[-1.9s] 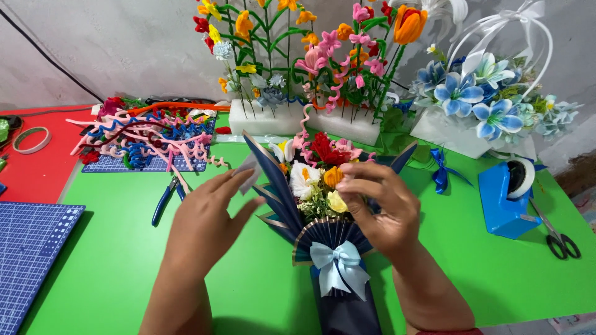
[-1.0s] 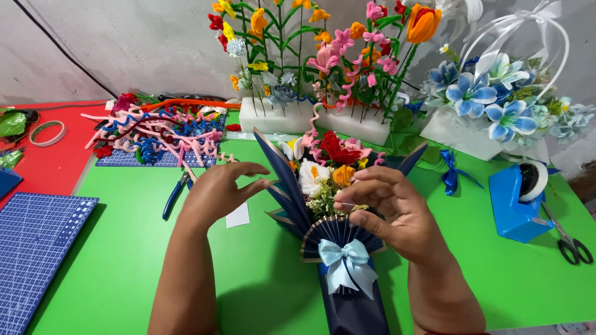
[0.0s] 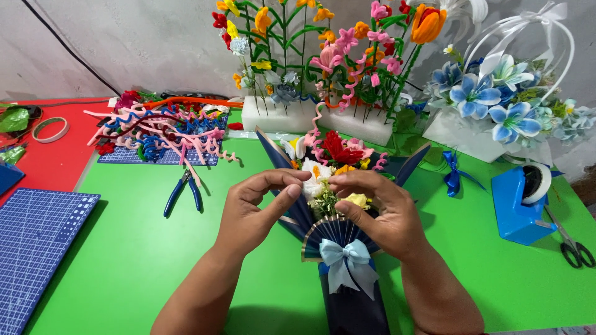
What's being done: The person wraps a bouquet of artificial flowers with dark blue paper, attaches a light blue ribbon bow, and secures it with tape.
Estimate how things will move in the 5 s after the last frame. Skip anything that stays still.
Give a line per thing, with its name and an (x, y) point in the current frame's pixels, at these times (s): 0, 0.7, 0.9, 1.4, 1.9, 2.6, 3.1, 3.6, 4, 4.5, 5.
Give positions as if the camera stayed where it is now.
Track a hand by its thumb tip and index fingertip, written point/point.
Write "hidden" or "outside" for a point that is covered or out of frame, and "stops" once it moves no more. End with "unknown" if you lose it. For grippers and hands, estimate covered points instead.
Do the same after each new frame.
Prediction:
small piece of clear tape: (321, 190) (325, 200) (325, 202) (331, 205) (328, 207) (338, 224) (336, 221) (336, 216) (334, 210) (329, 208) (329, 212)
left hand: (301, 187)/(301, 182) (306, 190)/(311, 187) (307, 191)/(312, 187) (316, 197)/(321, 191) (312, 199)/(319, 191) (335, 219)/(337, 189) (335, 227)/(340, 199) (330, 218)/(342, 201) (323, 204)/(335, 189) (322, 200)/(323, 183) (325, 207)/(316, 179)
right hand: (336, 206)/(337, 173) (340, 210)/(332, 213) (333, 217)/(330, 217) (341, 220)/(337, 223) (341, 216)/(333, 220) (345, 227)/(349, 213) (340, 225)/(340, 213) (344, 213)/(342, 215) (342, 205)/(336, 219) (342, 212)/(331, 223) (340, 213)/(327, 225)

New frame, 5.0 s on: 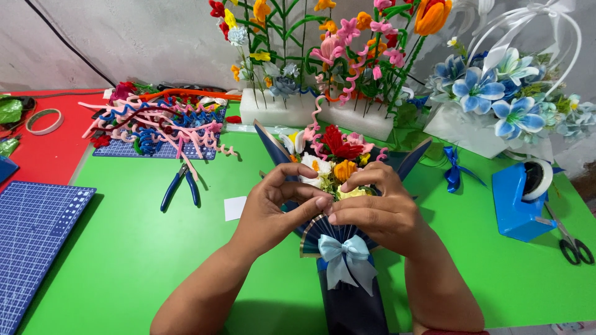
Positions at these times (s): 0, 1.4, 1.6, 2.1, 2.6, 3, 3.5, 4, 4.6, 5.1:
small piece of clear tape: (331, 208) (323, 197) (323, 197) (320, 205) (317, 203) (318, 200) (322, 199) (323, 199) (326, 201) (322, 208)
left hand: (327, 204)/(317, 174) (310, 189)/(287, 163) (309, 190)/(288, 165) (312, 191)/(285, 164) (310, 191)/(281, 175) (312, 197)/(286, 184) (318, 202)/(293, 187) (319, 206)/(294, 189) (326, 212)/(310, 190) (317, 210)/(298, 173)
right hand: (342, 210)/(329, 222) (333, 207)/(330, 205) (331, 210)/(330, 202) (325, 222)/(327, 198) (327, 218)/(327, 193) (326, 214)/(325, 188) (325, 211)/(325, 181) (325, 211)/(326, 180) (326, 208)/(329, 175) (324, 217)/(333, 183)

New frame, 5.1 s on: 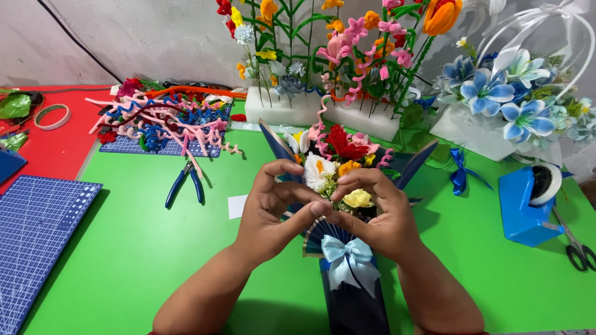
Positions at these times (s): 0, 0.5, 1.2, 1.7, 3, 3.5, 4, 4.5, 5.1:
small piece of clear tape: (329, 207) (330, 213) (333, 217) (334, 222) (327, 207) (331, 205) (332, 208) (331, 200) (333, 192)
left hand: (324, 208)/(305, 171) (321, 204)/(309, 166) (317, 204)/(311, 171) (318, 204)/(313, 172) (310, 199)/(299, 170) (312, 199)/(299, 170) (315, 203)/(303, 174) (314, 195)/(285, 148) (298, 187)/(273, 139)
right hand: (331, 215)/(340, 181) (330, 223)/(346, 192) (332, 238)/(354, 207) (335, 241)/(352, 210) (395, 193)/(413, 170) (351, 208)/(360, 182) (338, 216)/(347, 189) (339, 208)/(346, 190) (343, 205)/(355, 184)

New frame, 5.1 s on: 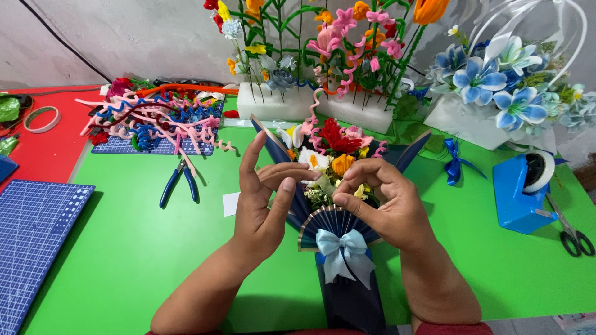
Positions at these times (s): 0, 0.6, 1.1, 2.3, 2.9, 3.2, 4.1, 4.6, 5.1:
small square paper card: (231, 204) (231, 204) (231, 204) (231, 204) (226, 200) (246, 186) (341, 211) (346, 195) (346, 198)
small piece of clear tape: (326, 186) (335, 202) (338, 214) (350, 210) (370, 197) (365, 204) (368, 238) (349, 222) (354, 213)
left hand: (290, 182)/(263, 135) (323, 196)/(322, 197) (329, 213)/(329, 205) (256, 203)/(247, 176) (225, 209)/(217, 199) (252, 190)/(246, 185) (327, 213)/(322, 210) (344, 223)/(318, 196) (343, 225)/(318, 201)
right hand: (337, 199)/(348, 178) (344, 215)/(347, 183) (346, 220)/(343, 187) (355, 213)/(357, 203) (378, 201)/(381, 191) (374, 206)/(380, 201) (383, 250)/(390, 248) (363, 228)/(384, 211) (357, 216)/(379, 203)

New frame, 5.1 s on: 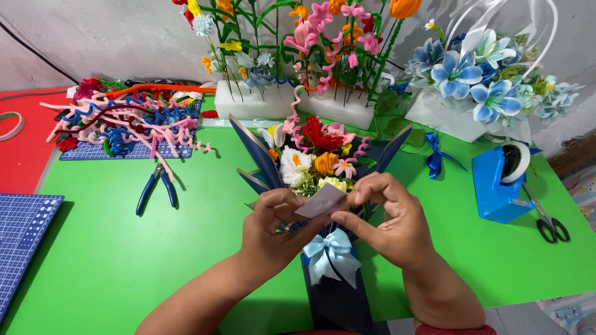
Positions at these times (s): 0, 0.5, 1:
small square paper card: (321, 201) (327, 219) (325, 208)
left hand: (323, 226)/(297, 204) (327, 235)/(308, 202) (323, 222)/(310, 194)

